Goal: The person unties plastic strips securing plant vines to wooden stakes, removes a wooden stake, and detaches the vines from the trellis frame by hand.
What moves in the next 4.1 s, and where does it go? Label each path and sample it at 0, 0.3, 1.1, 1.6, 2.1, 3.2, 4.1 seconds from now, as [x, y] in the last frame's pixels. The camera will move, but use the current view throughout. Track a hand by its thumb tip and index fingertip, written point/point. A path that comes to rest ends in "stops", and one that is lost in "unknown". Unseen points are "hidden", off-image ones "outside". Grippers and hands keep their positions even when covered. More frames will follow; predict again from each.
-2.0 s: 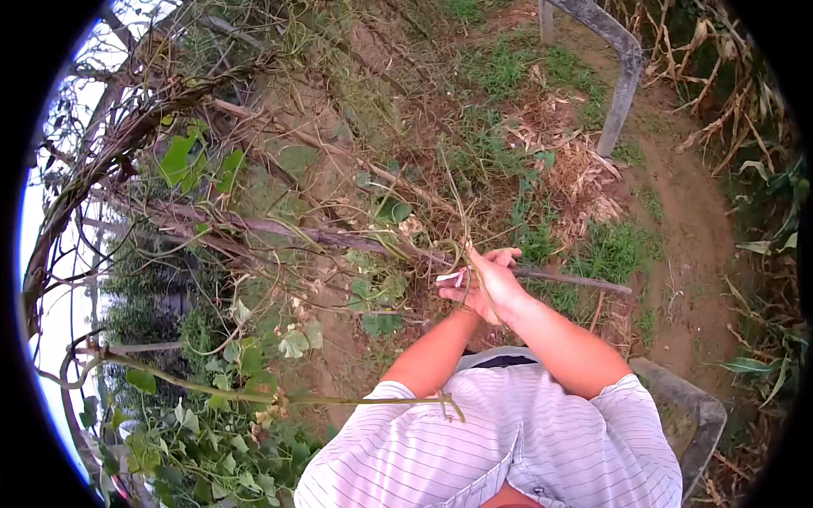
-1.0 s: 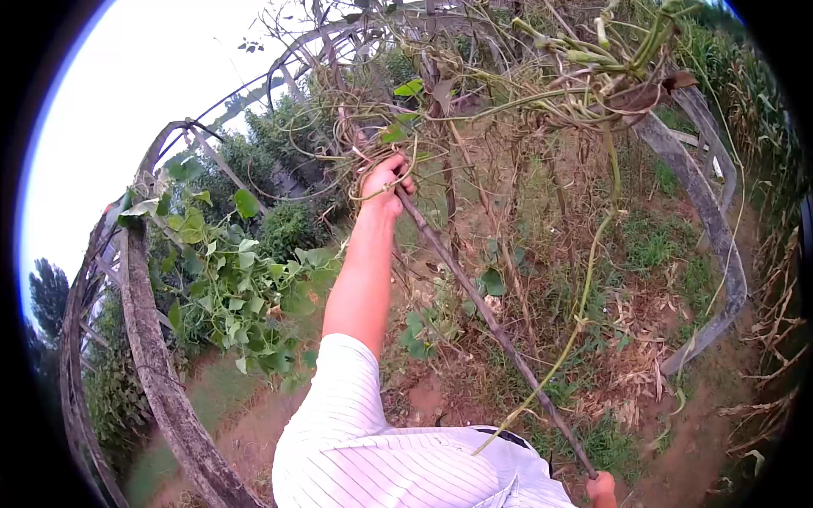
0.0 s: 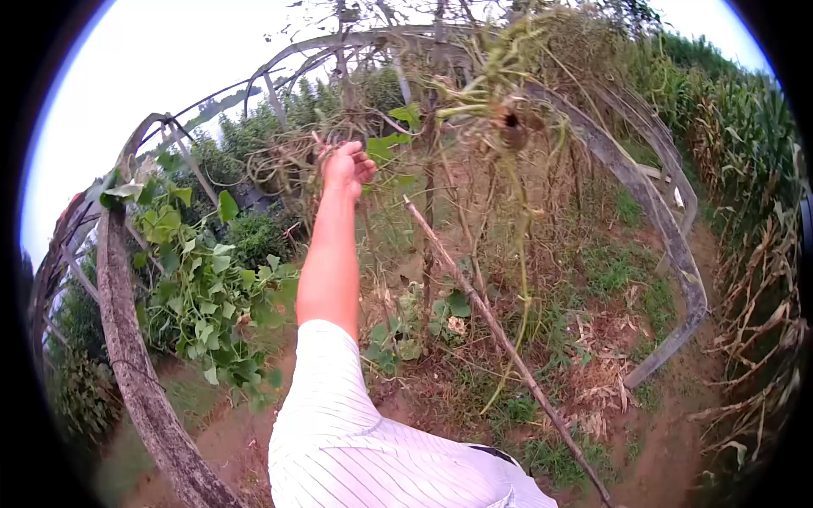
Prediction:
long thin dark wooden stake: [508, 349] [563, 437] outside outside [720, 436] [601, 419] [601, 419]
vine-wrapped brown wooden stake: [457, 210] [457, 210] [457, 210] [457, 210] [457, 210] [457, 210] [345, 211]
tangled bunch of dry vines: [311, 155] [376, 146] hidden hidden hidden hidden hidden
left hand: [356, 142]/[358, 147] [368, 174]/[373, 172] [435, 284]/[436, 284] [381, 307]/[379, 310] [381, 341]/[380, 344] [367, 315]/[365, 316] [378, 282]/[378, 287]
right hand: outside outside outside outside [700, 434]/[710, 428] [475, 380]/[477, 380] [461, 445]/[460, 448]

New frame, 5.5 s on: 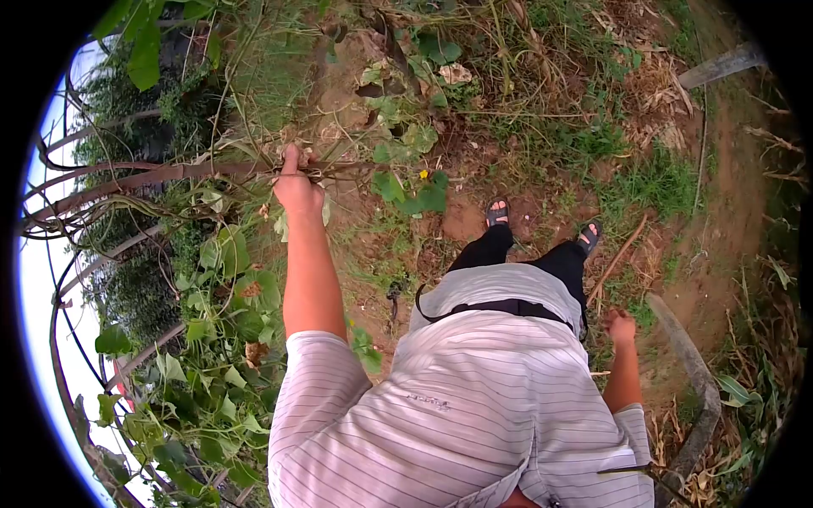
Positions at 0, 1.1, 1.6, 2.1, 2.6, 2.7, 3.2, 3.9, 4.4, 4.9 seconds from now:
vine-wrapped brown wooden stake: [159, 175] [169, 160] [185, 132] [207, 109] [222, 3] outside outside hidden hidden hidden
left hand: [290, 147]/[292, 146] [335, 162]/[333, 159] [338, 171]/[327, 162] [341, 173]/[341, 169] [339, 173]/[347, 162] [339, 172]/[349, 159] [359, 172]/[375, 156] [406, 189]/[391, 171] [388, 258]/[362, 244] [430, 325]/[430, 322]
right hand: [611, 309]/[608, 308] [611, 300]/[609, 299] [616, 289]/[614, 293] [618, 289]/[616, 293] [615, 280]/[621, 281] [614, 265]/[620, 266] [597, 161]/[595, 160] [277, 187]/[251, 126] [274, 166]/[253, 116] [235, 149]/[230, 119]

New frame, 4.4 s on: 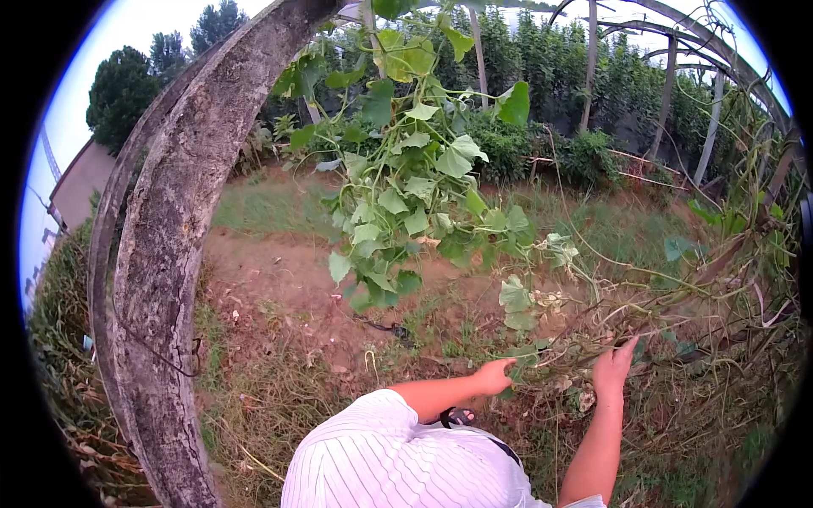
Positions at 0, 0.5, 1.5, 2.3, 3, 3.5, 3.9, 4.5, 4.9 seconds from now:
vine-wrapped brown wooden stake: [737, 248] [731, 239] [753, 262] [740, 271] [739, 266] [738, 270] [705, 279] [709, 271] [712, 289]
left hand: [508, 381]/[514, 360] [429, 396]/[426, 394] [440, 399]/[440, 400] [437, 406]/[437, 405] [442, 410]/[442, 409] stops
right hand: [609, 347]/[633, 334] [623, 324]/[636, 319] [628, 345]/[642, 341] [622, 350]/[635, 343] [622, 352]/[643, 344] [622, 351]/[636, 343] [626, 351]/[640, 341] [630, 349]/[641, 340] [624, 344]/[639, 338]

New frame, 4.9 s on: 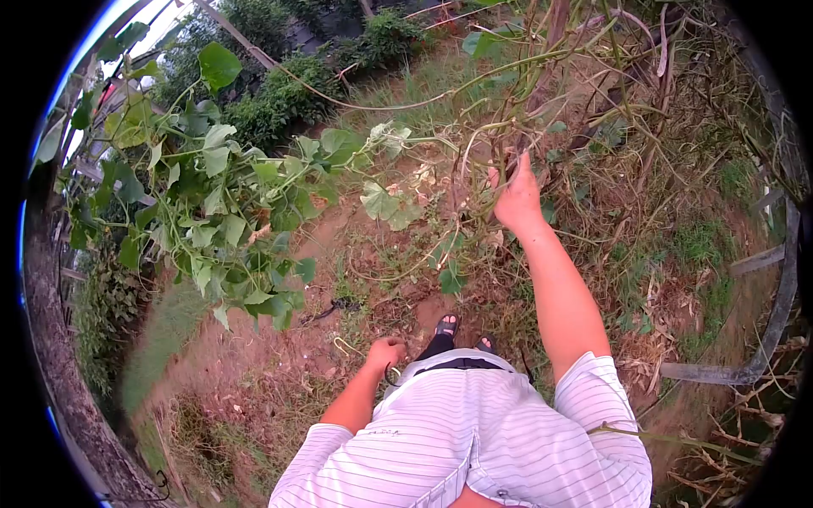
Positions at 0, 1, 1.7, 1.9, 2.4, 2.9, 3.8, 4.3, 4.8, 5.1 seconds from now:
vine-wrapped brown wooden stake: [551, 51] [570, 49] [580, 39] [579, 41] hidden hidden [533, 65] [360, 45] [267, 5] [201, 42]
long pink and white plastic strip: [650, 38] [650, 38] [650, 38] [650, 38] [650, 38] [650, 38] [650, 38] [650, 38] [484, 16] outside
left hand: [402, 347]/[404, 346] [402, 347]/[403, 345] [404, 348]/[404, 347] [404, 348]/[404, 347] [404, 350]/[405, 349] [404, 350]/[404, 350] [411, 327]/[415, 323] [172, 165]/[179, 119] outside [208, 5]/[213, 7]
right hand: [492, 172]/[505, 154] [497, 164]/[514, 150] [499, 161]/[510, 148] [499, 162]/[511, 149] [508, 160]/[515, 151] [503, 163]/[508, 152] [488, 174]/[491, 155] [384, 194]/[388, 165] [357, 188]/[362, 160] [326, 160]/[320, 122]

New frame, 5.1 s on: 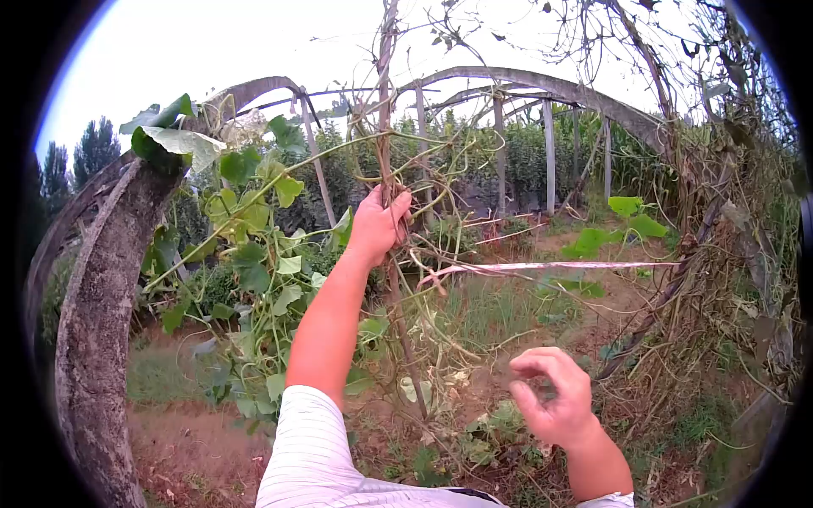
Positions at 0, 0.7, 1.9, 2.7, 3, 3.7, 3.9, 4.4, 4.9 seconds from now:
vine-wrapped brown wooden stake: [387, 222] [350, 199] [254, 322] [184, 419] [200, 431] [250, 441] [243, 440] [274, 405] [242, 420]
long pink and white plastic strip: [546, 265] [496, 357] [455, 378] [474, 472] [462, 438] [454, 422] [465, 407] [486, 409] [506, 398]
left hand: [409, 195]/[407, 197] [374, 252]/[380, 244] [251, 279]/[260, 275] [188, 409]/[192, 385] [190, 422]/[198, 390] [191, 389]/[219, 393] [191, 388]/[222, 406] [239, 350]/[254, 351] [208, 359]/[220, 363]
right hand: [512, 385]/[517, 364] outside [460, 214]/[438, 270] [423, 369]/[423, 318] outside [503, 458]/[498, 458] [531, 448]/[524, 448] [555, 458]/[550, 458] [543, 462]/[539, 463]

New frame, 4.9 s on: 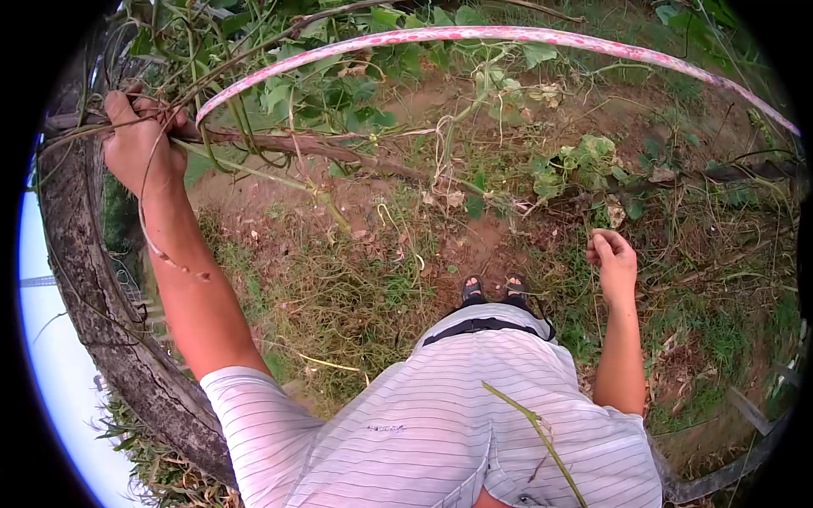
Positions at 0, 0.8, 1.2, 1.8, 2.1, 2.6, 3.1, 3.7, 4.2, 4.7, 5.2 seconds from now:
vine-wrapped brown wooden stake: [178, 127] [181, 138] [211, 140] [267, 147] [277, 138] [290, 129] [306, 101] [195, 105] [195, 92] [196, 92] [202, 92]
long pink and white plastic strip: [521, 33] [489, 83] [454, 101] [387, 141] [398, 145] [383, 136] [428, 130] [495, 100] [480, 113] [468, 90] [491, 108]
left hand: [121, 93]/[149, 84] [141, 119]/[155, 126] unknown
right hand: [598, 235]/[593, 233] [311, 180]/[311, 150] unknown

